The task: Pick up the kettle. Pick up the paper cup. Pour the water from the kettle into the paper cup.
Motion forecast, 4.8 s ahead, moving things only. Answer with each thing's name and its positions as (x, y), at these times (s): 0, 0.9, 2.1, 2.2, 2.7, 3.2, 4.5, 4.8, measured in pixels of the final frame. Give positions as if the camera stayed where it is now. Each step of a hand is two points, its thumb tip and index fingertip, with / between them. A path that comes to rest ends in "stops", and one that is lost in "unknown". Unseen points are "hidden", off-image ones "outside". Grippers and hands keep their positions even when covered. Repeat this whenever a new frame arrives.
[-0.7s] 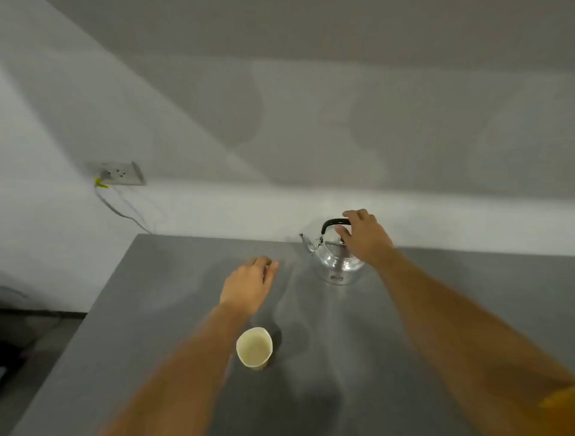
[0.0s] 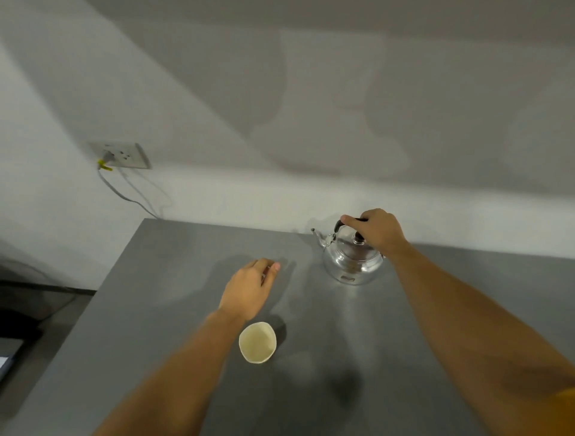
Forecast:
silver metal kettle: (351, 255) (334, 351) (317, 359) (317, 359) (320, 357) (322, 355) (325, 350) (325, 350)
left hand: (275, 264)/(273, 268) (278, 364)/(260, 328) (275, 359)/(261, 333) stops
right hand: (343, 216)/(362, 236) (322, 298)/(357, 322) (267, 316)/(296, 322) (269, 316)/(295, 323) (267, 317)/(292, 323) (267, 317)/(289, 323) (264, 317)/(284, 321) (265, 318)/(284, 323)

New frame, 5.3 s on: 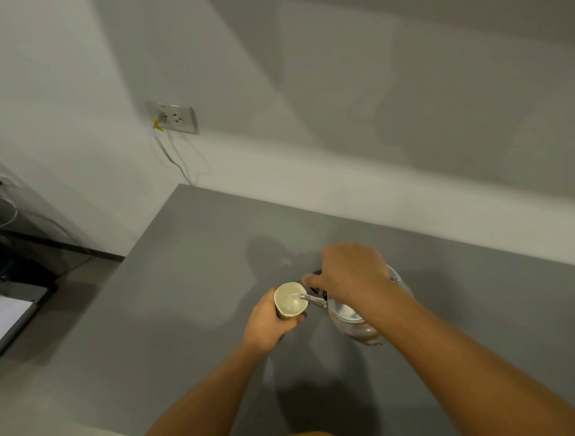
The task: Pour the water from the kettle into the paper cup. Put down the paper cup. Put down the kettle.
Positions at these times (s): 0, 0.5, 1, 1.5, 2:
silver metal kettle: (364, 308) (366, 324) (385, 330) (396, 247) (385, 232)
paper cup: (290, 301) (292, 304) (304, 309) (315, 278) (315, 278)
left hand: (307, 318)/(293, 293) (307, 321)/(291, 295) (296, 301)/(288, 292) (301, 228)/(305, 239) (314, 219)/(313, 231)
right hand: (311, 273)/(334, 277) (324, 279)/(354, 291) (355, 279)/(386, 303) (405, 202)/(424, 221) (396, 198)/(406, 210)

